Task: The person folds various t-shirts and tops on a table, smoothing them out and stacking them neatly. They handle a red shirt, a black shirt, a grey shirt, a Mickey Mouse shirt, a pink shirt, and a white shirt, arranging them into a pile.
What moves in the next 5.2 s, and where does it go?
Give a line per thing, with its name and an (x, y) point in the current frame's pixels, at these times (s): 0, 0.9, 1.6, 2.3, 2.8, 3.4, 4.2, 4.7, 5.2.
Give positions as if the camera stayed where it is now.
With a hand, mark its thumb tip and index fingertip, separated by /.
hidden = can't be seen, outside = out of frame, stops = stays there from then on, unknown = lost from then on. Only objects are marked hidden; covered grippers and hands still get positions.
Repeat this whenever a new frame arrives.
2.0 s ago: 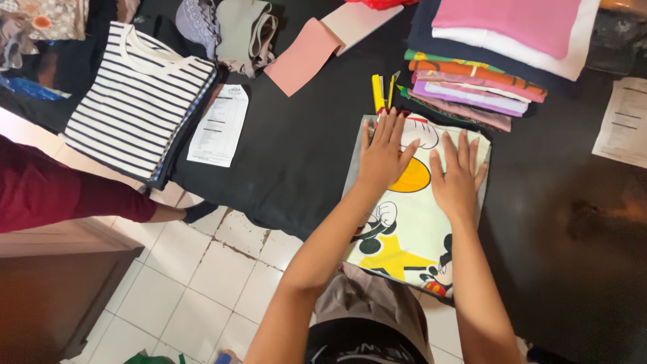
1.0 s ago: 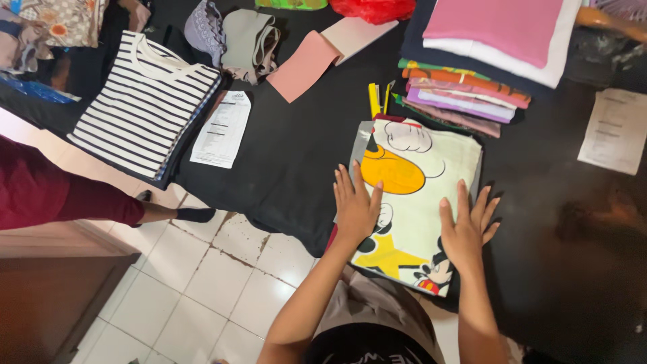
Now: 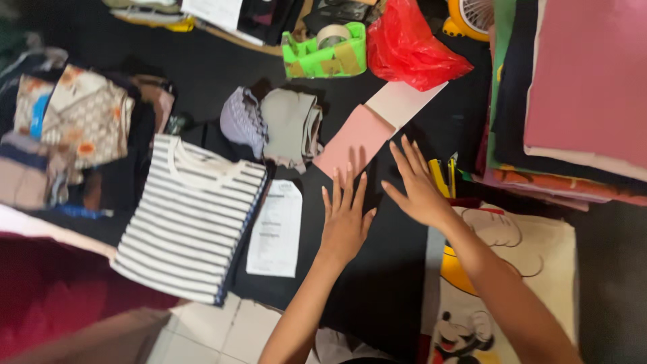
red plastic bag: (409, 49) (474, 11) (435, 61) stops
pink folded t-shirt: (591, 79) (591, 79) (591, 79) (591, 79) (591, 79) (591, 79) (567, 70) (606, 86) (645, 255)
left hand: (375, 211)/(362, 175) (377, 160)/(363, 114) (434, 220)/(436, 184) (544, 294)/(531, 259) (535, 321)/(520, 286) (495, 309)/(471, 275) (586, 200)/(585, 174) (579, 183)/(596, 173) (624, 316)/(611, 289)
right hand: (385, 187)/(395, 144) (460, 48)/(476, 13) (480, 238)/(489, 208) (549, 296)/(564, 265) (555, 321)/(569, 287) (544, 335)/(551, 299) outside outside outside

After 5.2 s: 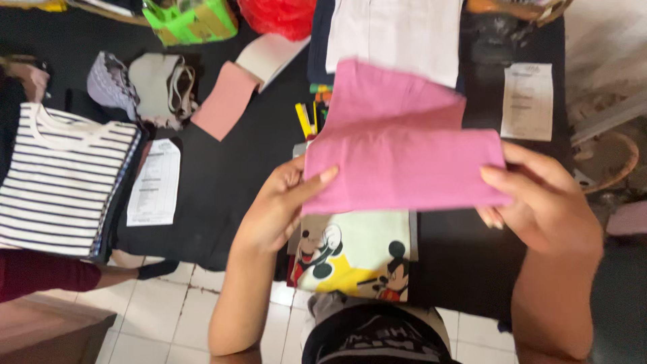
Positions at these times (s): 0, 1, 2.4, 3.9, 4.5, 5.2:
pink folded t-shirt: (399, 147) (361, 211) (353, 224) (353, 224) (353, 224) hidden
white folded shirt: (396, 35) (396, 35) (396, 35) (398, 28) (371, 171) (358, 204)
left hand: (326, 179)/(338, 166) (322, 268)/(322, 241) (353, 216)/(339, 186) (320, 67)/(348, 81) (331, 224)/(328, 193) (329, 242)/(299, 210)
right hand: (494, 176)/(469, 156) (403, 283)/(397, 274) (359, 218)/(373, 190) (445, 77)/(438, 71) (427, 231)/(416, 209) (398, 260)/(424, 231)

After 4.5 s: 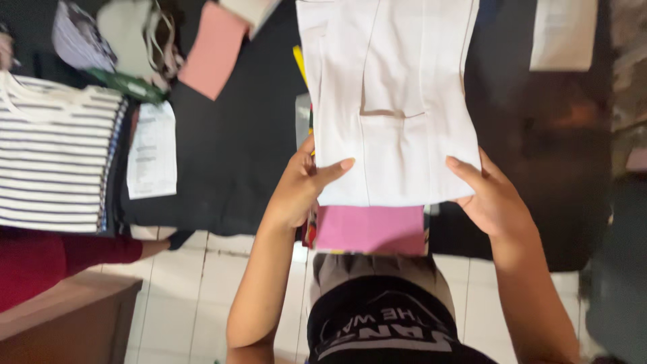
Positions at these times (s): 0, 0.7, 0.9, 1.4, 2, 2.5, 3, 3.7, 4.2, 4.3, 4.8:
white folded shirt: (389, 101) (375, 142) (367, 154) stops
green spray bottle: (129, 86) (129, 86) (129, 86) (129, 86) (129, 86) (129, 86) (129, 86) (129, 86) (152, 95) (175, 104) (325, 142)
left hand: (349, 167)/(341, 134) (347, 187)/(311, 156) (380, 178)/(357, 143) (390, 179)/(370, 145) (393, 182)/(373, 148) (344, 105)/(338, 71) (342, 100)/(331, 73) (86, 120)/(48, 91) (83, 95)/(55, 69) (122, 102)/(115, 71) (292, 158)/(293, 116)
right hand: (454, 165)/(440, 142) (423, 198)/(450, 164) (402, 184)/(416, 150) (394, 183)/(397, 152) (398, 184)/(401, 155) (365, 115)/(372, 83) (363, 107)/(375, 77) (118, 100)/(117, 77) (154, 103)/(151, 93) (176, 108)/(171, 94) (319, 117)/(309, 116)

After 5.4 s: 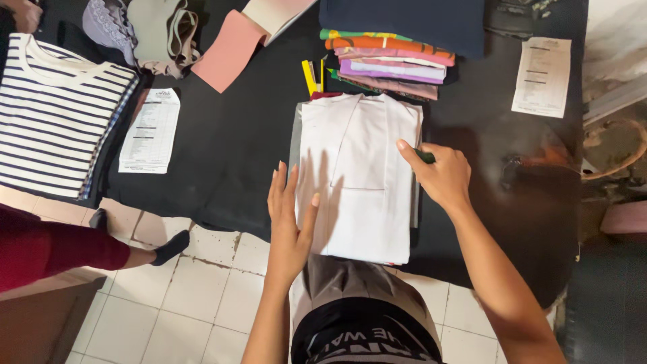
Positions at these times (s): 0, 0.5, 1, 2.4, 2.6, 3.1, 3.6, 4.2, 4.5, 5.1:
white folded shirt: (358, 177) (358, 177) (358, 177) (358, 177) (358, 177) (358, 177) (351, 150) (345, 152) (347, 148) (344, 144)
green spray bottle: (425, 157) (420, 188) (387, 114) (435, 203) (444, 224) (442, 237) (409, 217) (412, 181) (404, 194) (413, 217)
left hand: (316, 201)/(296, 168) (287, 202)/(270, 174) (283, 211)/(271, 183) (372, 249)/(388, 217) (401, 236)/(410, 193) (410, 237)/(416, 200) (342, 199)/(349, 175) (331, 197)/(337, 173) (328, 188)/(337, 165) (337, 187)/(346, 165)
right hand: (401, 147)/(418, 174) (394, 182)/(411, 203) (361, 108)/(392, 134) (448, 157)/(428, 190) (462, 185)/(436, 213) (469, 204)/(434, 228) (412, 186)/(403, 208) (412, 142)/(404, 165) (402, 164)/(399, 192) (403, 198)/(400, 214)

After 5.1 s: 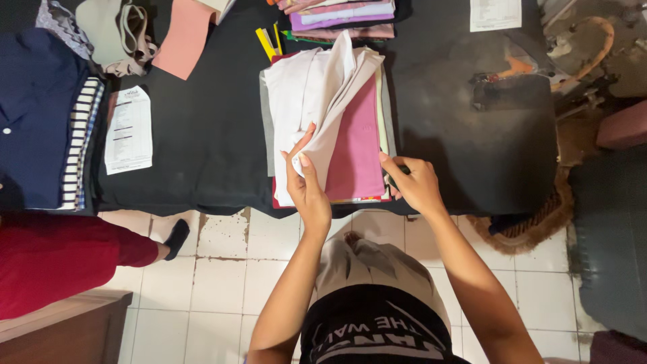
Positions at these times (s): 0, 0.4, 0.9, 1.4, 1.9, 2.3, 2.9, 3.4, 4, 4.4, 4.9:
pink folded t-shirt: (357, 145) hidden hidden hidden (340, 129) (332, 129) (322, 128) (323, 128) (338, 131) hidden hidden
white folded shirt: (309, 111) (326, 118) (335, 119) (335, 119) (312, 104) (308, 97) (306, 92) (305, 90) (311, 102) (328, 126) (328, 126)
green spray bottle: (396, 174) (420, 192) (432, 202) (430, 203) (382, 176) (383, 150) (374, 149) (389, 145) (404, 200) (418, 189) (413, 194)
left hand: (305, 153)/(313, 130) (382, 182)/(377, 150) (378, 193)/(386, 153) (382, 193)/(392, 155) (313, 140)/(317, 122) (306, 141)/(307, 123) (296, 138)/(297, 119) (299, 139)/(302, 120) (323, 151)/(323, 130) (380, 196)/(393, 170) (381, 203)/(388, 163)
right hand: (382, 156)/(383, 174) (419, 155)/(410, 184) (439, 166)/(422, 197) (434, 167)/(419, 198) (378, 142)/(375, 172) (379, 109)/(376, 142) (356, 128)/(363, 155) (378, 119)/(379, 146) (398, 166)/(396, 191) (427, 150)/(409, 180) (420, 154)/(403, 185)

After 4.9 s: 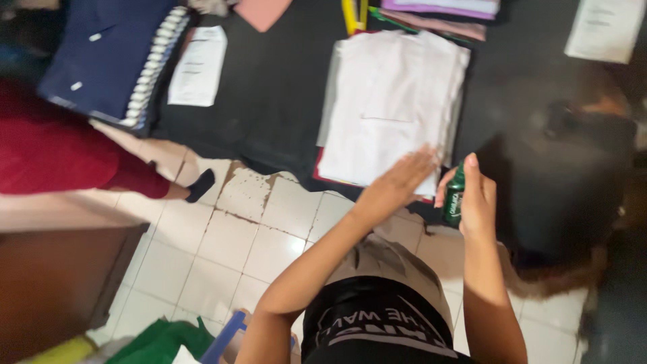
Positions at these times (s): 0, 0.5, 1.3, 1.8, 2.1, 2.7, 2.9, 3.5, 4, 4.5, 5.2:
white folded shirt: (392, 109) (392, 109) (390, 98) (376, 60) (373, 61) (369, 58) (366, 57) (367, 56) (377, 91) (385, 94) (374, 87)
green spray bottle: (455, 195) (477, 207) (467, 201) (419, 163) (430, 140) (424, 154) (433, 163) (407, 159) (444, 192) (460, 203) (446, 183)
Mickey Mouse print shirt: hidden hidden (454, 98) (381, 103) (376, 103) (372, 100) (372, 99) (371, 99) (436, 119) (434, 145) (419, 108)
grey folded shirt: (328, 101) (328, 101) (328, 101) (328, 101) (328, 101) (328, 101) (328, 101) (328, 101) (328, 101) (328, 101) (435, 103)
left hand: (416, 196)/(438, 158) (417, 187)/(425, 142) (418, 176)/(430, 141) (348, 104)/(357, 92) (340, 104)/(342, 85) (343, 100)/(342, 77) (343, 100)/(344, 79) (347, 101)/(345, 77) (408, 168)/(415, 131) (403, 189)/(430, 144) (387, 140)/(387, 114)
right hand: (474, 156)/(446, 184) (501, 175)/(465, 201) (490, 167)/(456, 193) (427, 126)/(414, 154) (441, 102)/(425, 134) (408, 136)/(414, 163) (418, 144)/(419, 166) (389, 148)/(401, 166) (451, 156)/(437, 181) (475, 165)/(454, 190) (460, 145)/(438, 172)

